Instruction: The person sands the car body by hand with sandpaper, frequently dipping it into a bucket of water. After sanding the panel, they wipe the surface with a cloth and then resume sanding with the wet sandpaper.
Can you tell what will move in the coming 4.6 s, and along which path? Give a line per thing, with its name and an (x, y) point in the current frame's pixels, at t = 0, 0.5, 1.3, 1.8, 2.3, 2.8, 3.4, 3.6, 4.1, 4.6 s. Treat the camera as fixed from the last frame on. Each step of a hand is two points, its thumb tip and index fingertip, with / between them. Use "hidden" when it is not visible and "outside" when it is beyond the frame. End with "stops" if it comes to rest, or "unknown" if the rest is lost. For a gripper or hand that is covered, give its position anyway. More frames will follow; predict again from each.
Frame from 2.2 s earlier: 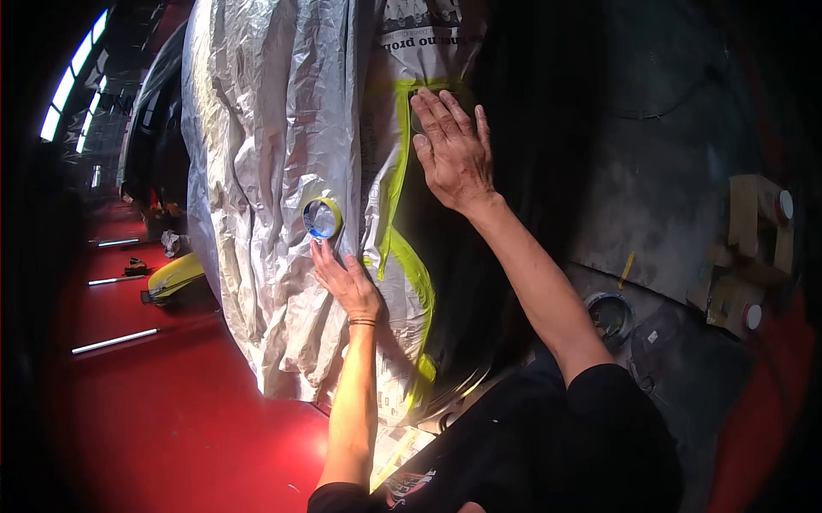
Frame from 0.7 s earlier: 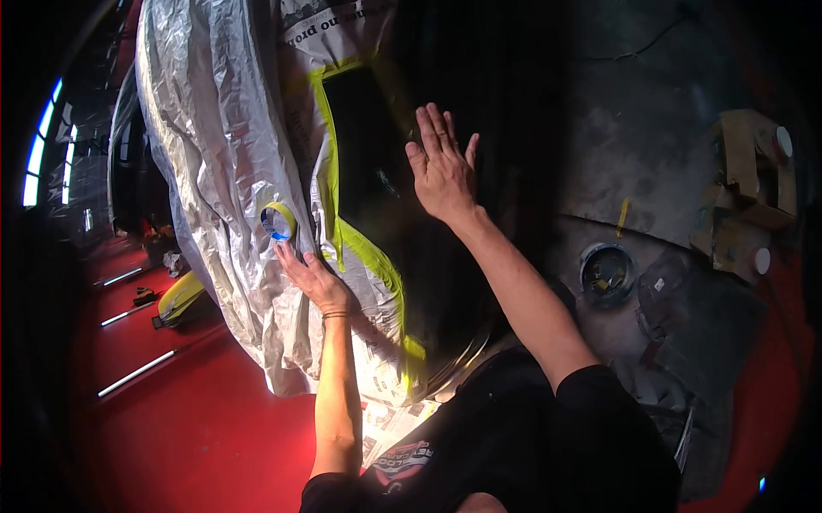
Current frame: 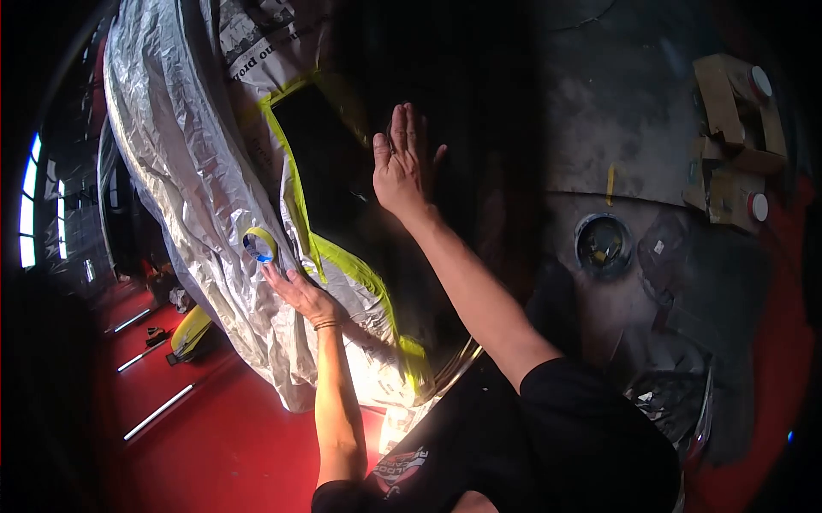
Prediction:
right hand: (378, 134)/(401, 105) (404, 101)/(432, 92) (398, 186)/(426, 153) (447, 193)/(464, 181) (406, 223)/(427, 188) (437, 204)/(452, 175) (442, 196)/(453, 177) (439, 153)/(449, 144) (446, 160)/(453, 149) (409, 150)/(428, 127)

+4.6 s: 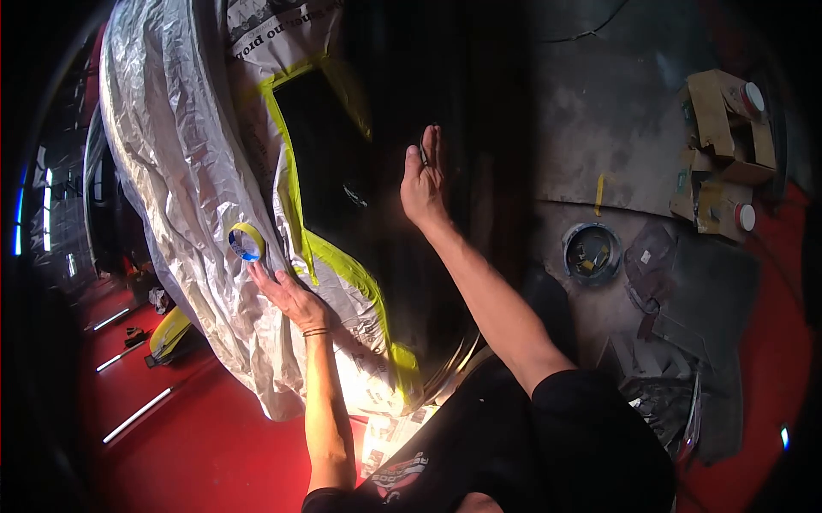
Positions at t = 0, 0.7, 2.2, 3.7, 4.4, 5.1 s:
grey sandpaper pad: (425, 156) (398, 125) hidden (323, 237) (341, 222) (359, 207)
right hand: (413, 147)/(432, 125) (385, 119)/(400, 85) (362, 91)/(370, 57) (345, 250)/(312, 237) (397, 314)/(396, 285) (351, 223)/(363, 181)

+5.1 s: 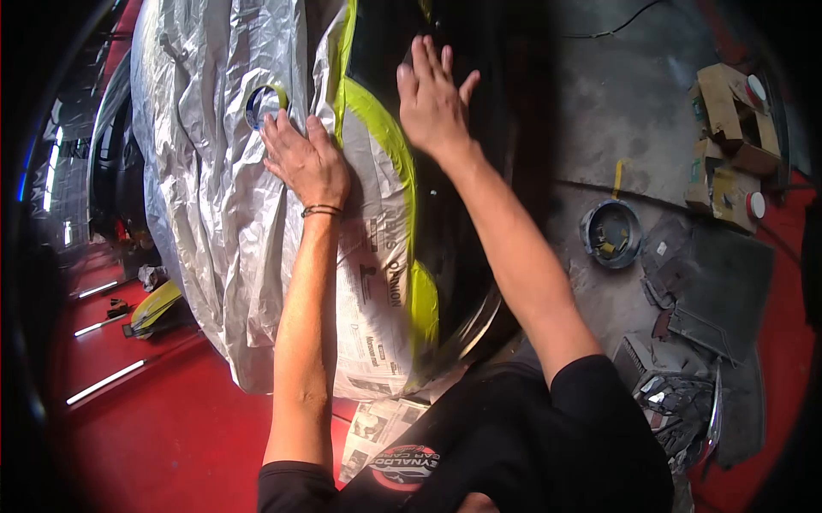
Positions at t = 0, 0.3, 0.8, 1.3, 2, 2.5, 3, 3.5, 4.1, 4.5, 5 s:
grey sandpaper pad: (414, 62) (394, 4) (391, 3) (366, 62) hidden hidden hidden (405, 280) (536, 210) (437, 78) (367, 62)
left hand: (314, 122)/(282, 112) (311, 124)/(280, 112) (308, 121)/(272, 112) (309, 124)/(269, 116) (291, 133)/(259, 131) (305, 133)/(273, 122) (351, 196)/(307, 168) (389, 326)/(382, 312) (374, 181)/(346, 159) (319, 131)/(284, 122) (317, 129)/(283, 122)
right hand: (403, 71)/(423, 41) (387, 9)/outside (383, 21)/outside (366, 83)/(357, 42) (358, 27)/outside (350, 79)/(354, 39) (412, 53)/(411, 64) (438, 253)/(451, 222) (545, 182)/(521, 176) (446, 79)/(434, 58) (378, 79)/(354, 57)

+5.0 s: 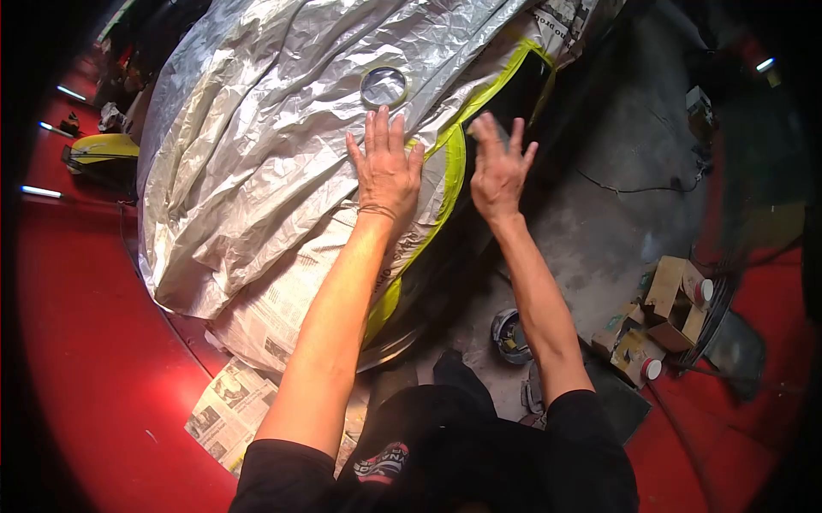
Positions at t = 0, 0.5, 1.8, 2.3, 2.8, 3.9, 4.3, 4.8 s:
grey sandpaper pad: (485, 132) (507, 109) (544, 71) (502, 140) (531, 109) (500, 207) (519, 164) (546, 128)
right hand: (482, 149)/(481, 121) (502, 129)/(506, 97) (538, 84)/(549, 63) (491, 155)/(516, 127) (519, 123)/(541, 102) (505, 205)/(509, 190) (529, 147)/(527, 160) (550, 110)/(550, 119)

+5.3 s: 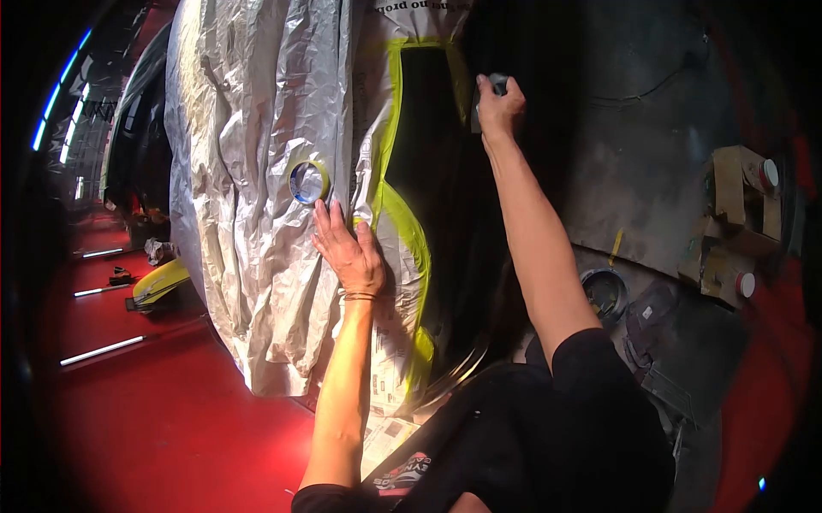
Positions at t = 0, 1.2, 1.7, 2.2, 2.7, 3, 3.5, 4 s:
grey sandpaper pad: (488, 99) (474, 151) (485, 109) (487, 116) (499, 101) (498, 118) (492, 128) (510, 110)
right hand: (480, 78)/(489, 85) (469, 163)/(476, 137) (482, 116)/(483, 88) (482, 128)/(482, 101) (498, 103)/(496, 87) (494, 129)/(496, 109) (489, 146)/(495, 121) (505, 118)/(513, 101)

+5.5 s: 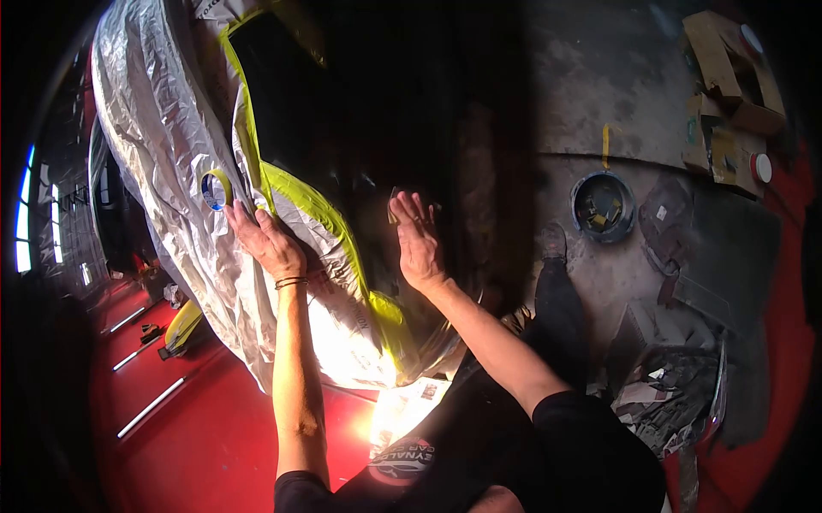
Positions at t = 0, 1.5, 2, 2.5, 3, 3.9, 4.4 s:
grey sandpaper pad: (401, 208) (478, 279) (584, 242) hidden hidden (535, 237) (541, 240)
dark round water bucket: (602, 208) (602, 208) (602, 208) (602, 208) (596, 201) (545, 243) (545, 243)
left hand: (259, 211)/(235, 199) (256, 225)/(227, 209) (328, 345)/(307, 346) (326, 363)/(305, 362) (332, 374)/(306, 373) (377, 359)/(344, 377) (386, 299)/(343, 329)
right hand: (404, 221)/(394, 196) (488, 280)/(487, 267) (577, 260)/(590, 233) (584, 199)/(588, 194) (567, 198)/(566, 197) (531, 235)/(527, 225) (543, 238)/(533, 232)

